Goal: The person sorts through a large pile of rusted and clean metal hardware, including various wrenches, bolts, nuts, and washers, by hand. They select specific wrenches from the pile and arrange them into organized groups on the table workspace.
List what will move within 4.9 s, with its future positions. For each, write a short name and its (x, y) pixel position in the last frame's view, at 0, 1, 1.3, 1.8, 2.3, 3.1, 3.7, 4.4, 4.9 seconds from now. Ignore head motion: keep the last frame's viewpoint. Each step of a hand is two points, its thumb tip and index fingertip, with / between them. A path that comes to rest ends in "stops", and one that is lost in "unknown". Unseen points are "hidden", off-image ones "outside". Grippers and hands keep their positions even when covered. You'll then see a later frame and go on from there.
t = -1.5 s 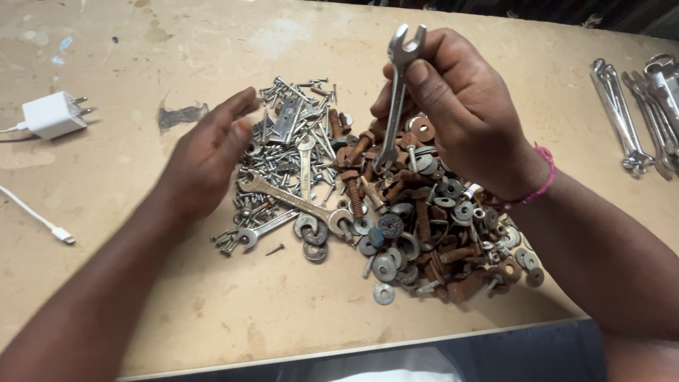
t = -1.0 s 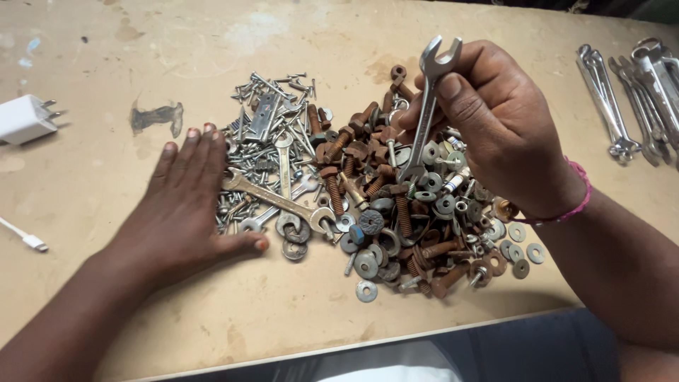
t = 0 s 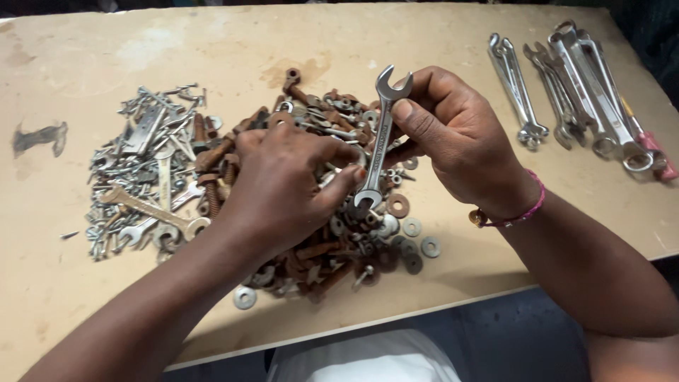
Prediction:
shiny silver open-end wrench: (381, 140) (552, 77) (563, 74) (549, 83) (532, 92) (545, 91) (554, 89) stops
brass-tinted open-end wrench: (152, 210) (152, 210) (152, 210) (152, 210) (152, 210) (152, 210) (152, 210) (152, 210) (175, 212)
left hand: (360, 182)/(351, 165) (605, 62)/(583, 72) (573, 58)/(575, 59) (563, 105)/(550, 97) (555, 103)/(540, 97) (548, 103)/(546, 91) (442, 80)/(438, 65) (105, 227)/(108, 193) (135, 218)/(138, 195)
right hand: (404, 106)/(393, 101) (597, 121)/(598, 99) (613, 107)/(614, 91) (607, 103)/(606, 91) (595, 111)/(595, 105) (616, 101)/(612, 87) (576, 125)/(573, 121) (214, 212)/(224, 200) (184, 245)/(209, 217)

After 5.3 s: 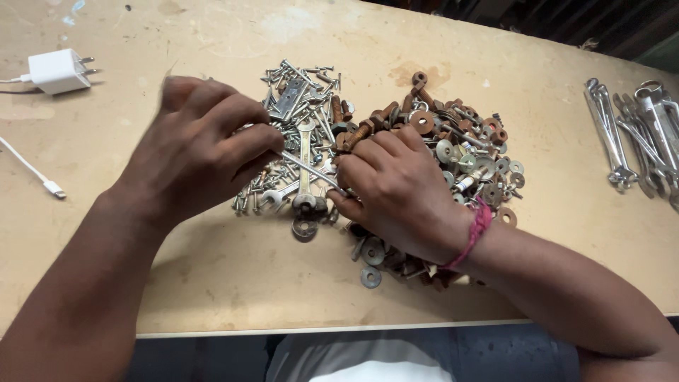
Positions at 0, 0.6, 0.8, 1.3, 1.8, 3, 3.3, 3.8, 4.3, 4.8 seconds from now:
brass-tinted open-end wrench: (308, 168) (444, 159) (527, 166) outside outside outside outside outside outside outside
left hand: (274, 160)/(273, 145) (366, 142)/(372, 141) (463, 137)/(474, 142) outside (666, 158)/(652, 147) (636, 157)/(631, 154) (635, 149)/(625, 142) (641, 141)/(625, 136) (639, 133)/(630, 136) (643, 162)/(636, 165)
right hand: (336, 192)/(354, 180) (479, 181)/(504, 174) (537, 198)/(559, 181) outside outside outside (674, 177)/outside (671, 173)/outside outside outside/(671, 135)

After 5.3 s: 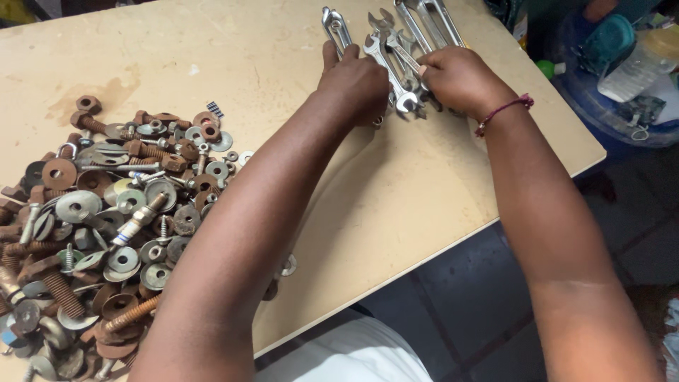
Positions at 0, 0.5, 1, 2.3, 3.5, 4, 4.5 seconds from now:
dull gray open-end wrench: hidden hidden hidden outside outside outside (98, 170)
left hand: (371, 101)/(373, 99) (375, 93)/(376, 95) (256, 128)/(265, 109) outside outside outside (85, 229)/(85, 218)
right hand: (420, 72)/(417, 70) (422, 58)/(426, 63) (376, 112)/(381, 110) outside outside outside (57, 191)/(58, 178)

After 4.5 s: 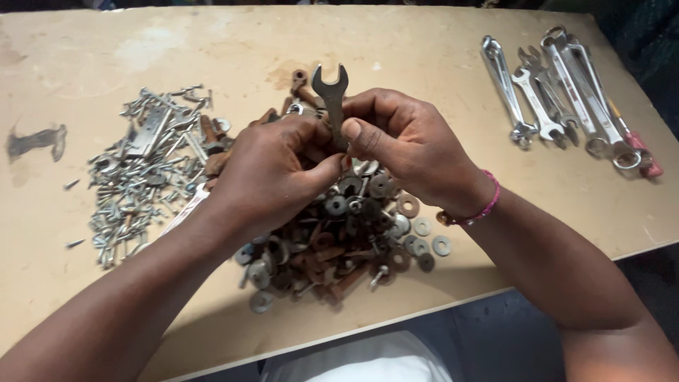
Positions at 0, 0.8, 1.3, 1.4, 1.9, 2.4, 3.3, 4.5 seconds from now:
dull gray open-end wrench: (336, 122) (549, 80) (562, 83) (560, 83) (553, 94) stops
left hand: (346, 164)/(335, 156) (564, 93)/(548, 104) (567, 99)/(555, 100) (561, 100)/(551, 100) (561, 93)/(558, 96) (468, 89)/(465, 77) (155, 236)/(144, 230) (161, 237)/(148, 234)
right hand: (352, 128)/(337, 119) (567, 110)/(563, 89) (589, 104)/(590, 86) (586, 105)/(588, 87) (603, 100)/(602, 89) (545, 127)/(544, 118) (284, 182)/(291, 172) (190, 197)/(166, 197)

